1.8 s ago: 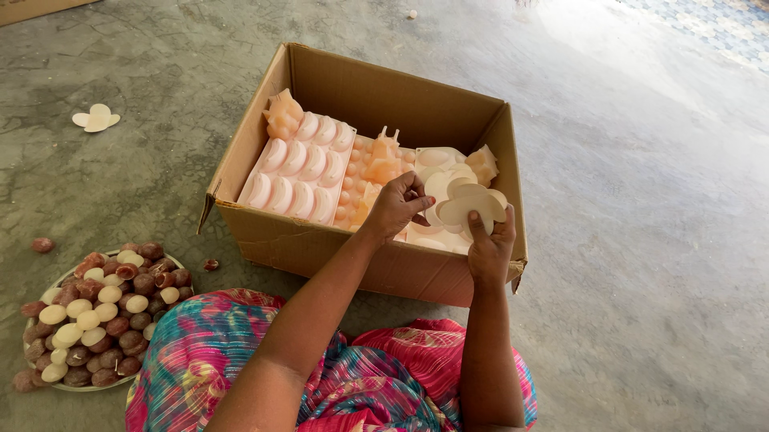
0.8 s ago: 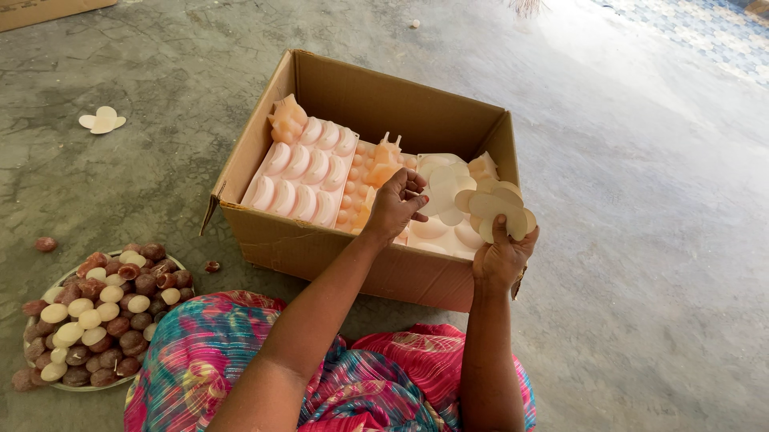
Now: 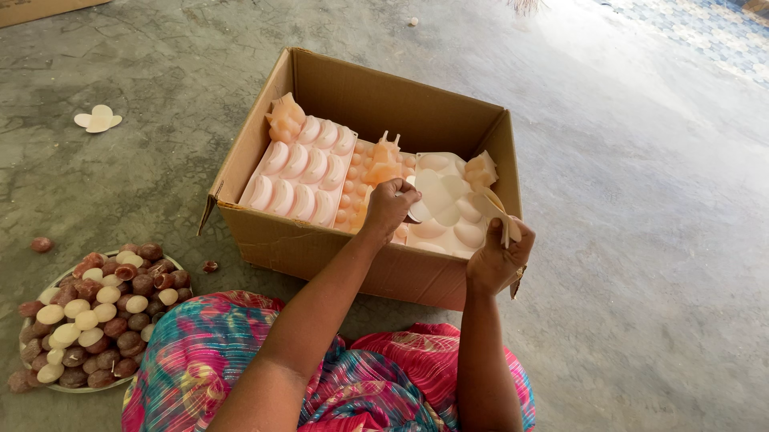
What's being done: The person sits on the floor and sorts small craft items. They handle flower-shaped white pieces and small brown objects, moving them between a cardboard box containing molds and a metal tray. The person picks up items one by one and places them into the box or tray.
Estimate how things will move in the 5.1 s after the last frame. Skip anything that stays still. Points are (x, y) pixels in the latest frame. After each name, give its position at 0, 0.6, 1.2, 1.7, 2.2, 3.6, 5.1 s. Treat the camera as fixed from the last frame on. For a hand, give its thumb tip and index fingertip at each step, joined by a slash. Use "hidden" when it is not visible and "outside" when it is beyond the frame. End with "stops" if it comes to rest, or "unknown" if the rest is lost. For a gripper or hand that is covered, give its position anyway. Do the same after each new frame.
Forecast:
stack of white flower-shaped cutouts: (497, 216) (452, 220) (455, 211) (476, 209) (470, 208) (451, 225) (447, 226)
left hand: (421, 192)/(419, 196) (429, 196)/(437, 206) (453, 218)/(433, 215) (428, 198)/(417, 192) (438, 201)/(436, 190) (436, 202)/(437, 186) (432, 203)/(442, 183)
right hand: (494, 220)/(504, 222) (454, 222)/(459, 214) (463, 226)/(464, 211) (489, 220)/(498, 206) (483, 216)/(489, 205) (474, 228)/(477, 202) (458, 234)/(466, 207)

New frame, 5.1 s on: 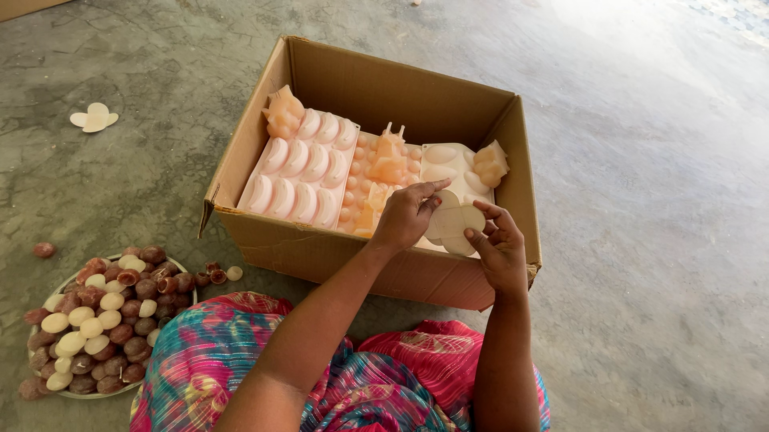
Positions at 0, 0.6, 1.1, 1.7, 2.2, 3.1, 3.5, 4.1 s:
stack of white flower-shaped cutouts: (454, 223) (481, 213) (492, 218) (486, 237) (446, 223) (518, 248) (463, 254) (444, 231)
left hand: (438, 200)/(448, 179) (456, 212)/(445, 218) (446, 203)/(445, 200) (431, 210)/(432, 194) (439, 206)/(451, 196) (431, 194)/(442, 193) (432, 198)/(448, 207) (391, 246)/(385, 233)
right hand: (466, 231)/(474, 203) (496, 221)/(514, 201) (504, 221)/(514, 210) (498, 237)/(505, 225) (455, 226)/(465, 212) (521, 266)/(538, 267) (480, 264)/(485, 265) (462, 249)/(461, 247)

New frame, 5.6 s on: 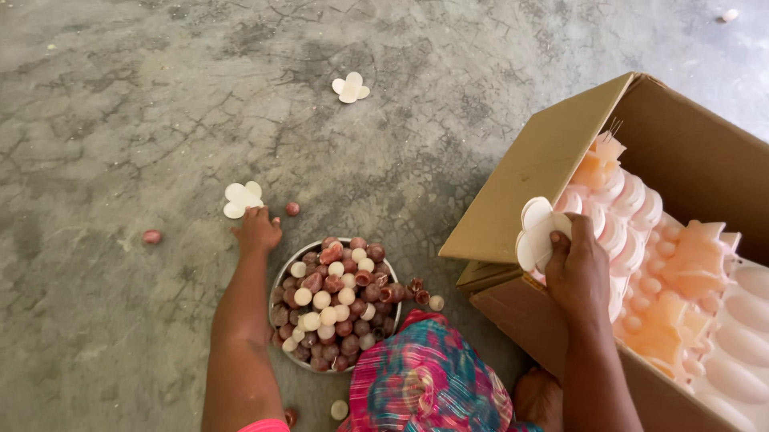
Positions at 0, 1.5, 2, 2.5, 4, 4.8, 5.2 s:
stack of white flower-shaped cutouts: (541, 235) outside outside outside (239, 292) (244, 271) (262, 269)
white flower-shaped cutout: (351, 88) (351, 88) (351, 88) (351, 88) (367, 98) (448, 249) (455, 278)
white flower-shaped cutout: (244, 199) outside hidden hidden hidden hidden hidden
left hand: (278, 220)/(264, 205) outside outside outside (242, 293)/(229, 306) (258, 251)/(243, 262) (263, 269)/(255, 266)
right hand: (557, 233)/(562, 221) outside outside outside (360, 157)/(361, 116) (414, 260)/(427, 259) (437, 273)/(450, 276)

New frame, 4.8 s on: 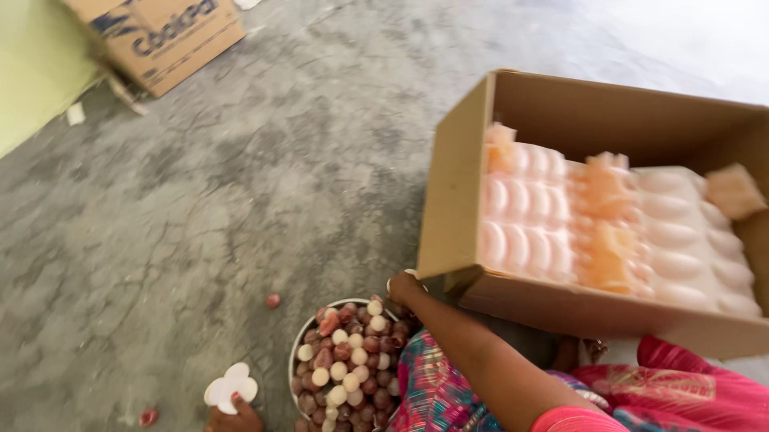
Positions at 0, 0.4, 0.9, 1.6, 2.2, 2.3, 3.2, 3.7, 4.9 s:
stack of white flower-shaped cutouts: (231, 389) (245, 382) (325, 358) (477, 314) (595, 222) (590, 222) (591, 190) (667, 188) (636, 212)
white flower-shaped cutout: (406, 276) (431, 302) (441, 297) (530, 344) hidden hidden hidden hidden hidden
small white round piece: (390, 285) (390, 285) (390, 285) (390, 285) (400, 191) (395, 195) (409, 297) stops
left hand: (235, 364)/(226, 380) (245, 382)/(237, 382) (322, 367)/(323, 363) (458, 327)/(463, 317) (409, 208)/(411, 189) (401, 209)/(404, 187) (444, 202)/(440, 199) (651, 194)/(639, 186) (621, 188)/(628, 187)
right hand: (383, 297)/(394, 290) (407, 300)/(419, 296) (412, 305)/(424, 302) (487, 325)/(490, 313) (593, 233)/(601, 234) (587, 230)/(596, 231) (601, 193)/(597, 185) (689, 190)/(674, 182) (673, 242)/(652, 219)

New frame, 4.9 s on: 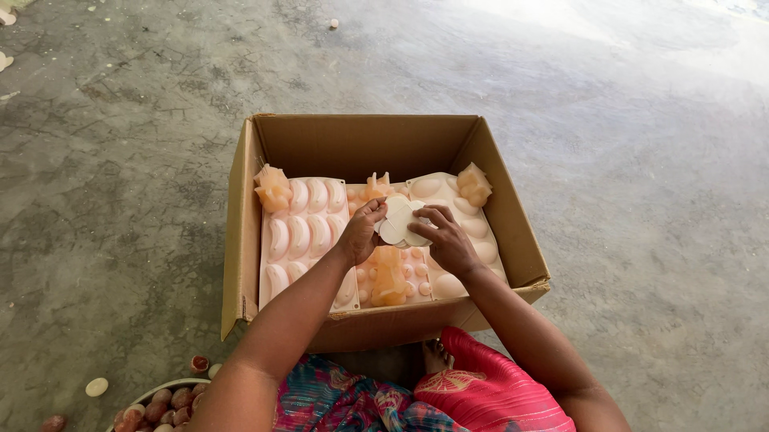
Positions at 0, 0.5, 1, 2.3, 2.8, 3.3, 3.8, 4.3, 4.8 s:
stack of white flower-shaped cutouts: (402, 222) (397, 217) (395, 223) (415, 231) (412, 232) (419, 220) (419, 218) (413, 223) (402, 216)
left hand: (385, 203)/(395, 199) (394, 218)/(393, 201) (390, 215)/(389, 197) (409, 227)/(410, 206) (409, 226)/(412, 213) (404, 223)/(414, 200) (405, 224)/(416, 198) (399, 218)/(407, 199) (391, 211)/(400, 199)
right hand: (435, 240)/(410, 227) (422, 245)/(403, 224) (409, 260)/(398, 230) (447, 204)/(436, 194) (436, 211)/(429, 198) (437, 213)/(430, 211) (437, 213)/(431, 206) (430, 217)/(432, 206) (410, 245)/(413, 219)

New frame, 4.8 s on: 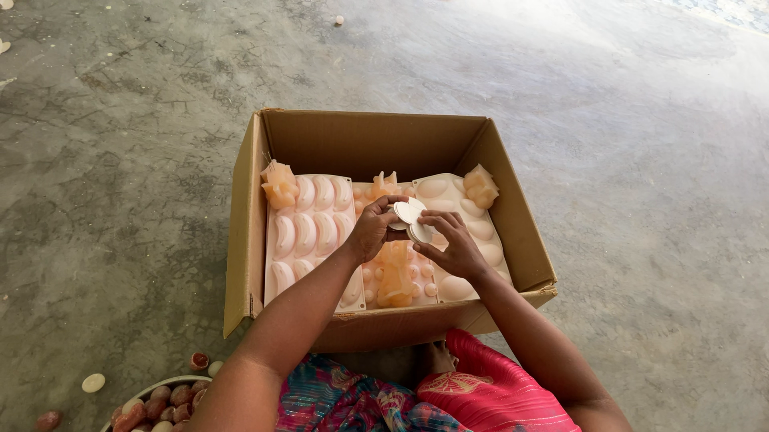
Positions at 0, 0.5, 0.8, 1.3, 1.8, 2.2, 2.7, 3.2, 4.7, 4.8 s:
stack of white flower-shaped cutouts: (410, 218) (410, 220) (409, 221) (409, 222) (417, 231) (413, 235) (408, 228) (422, 242) (412, 230) (412, 229)
white flower-shaped cutout: hidden hidden hidden hidden (434, 220) (436, 214) (456, 201) (444, 216) (476, 277) (475, 276)
left hand: (398, 213)/(408, 201) (400, 212)/(408, 202) (402, 212)/(409, 202) (402, 214)/(409, 201) (407, 222)/(414, 210) (406, 226)/(417, 211) (395, 220)/(407, 211) (413, 232)/(420, 220) (401, 225)/(412, 211) (402, 225)/(412, 212)
right hand: (417, 248)/(420, 222) (422, 242)/(421, 223) (424, 242)/(421, 222) (432, 231)/(427, 221) (451, 219)/(442, 213) (456, 217)/(446, 210) (465, 206)/(472, 201) (453, 218)/(459, 196) (496, 291)/(493, 286) (496, 290)/(490, 286)

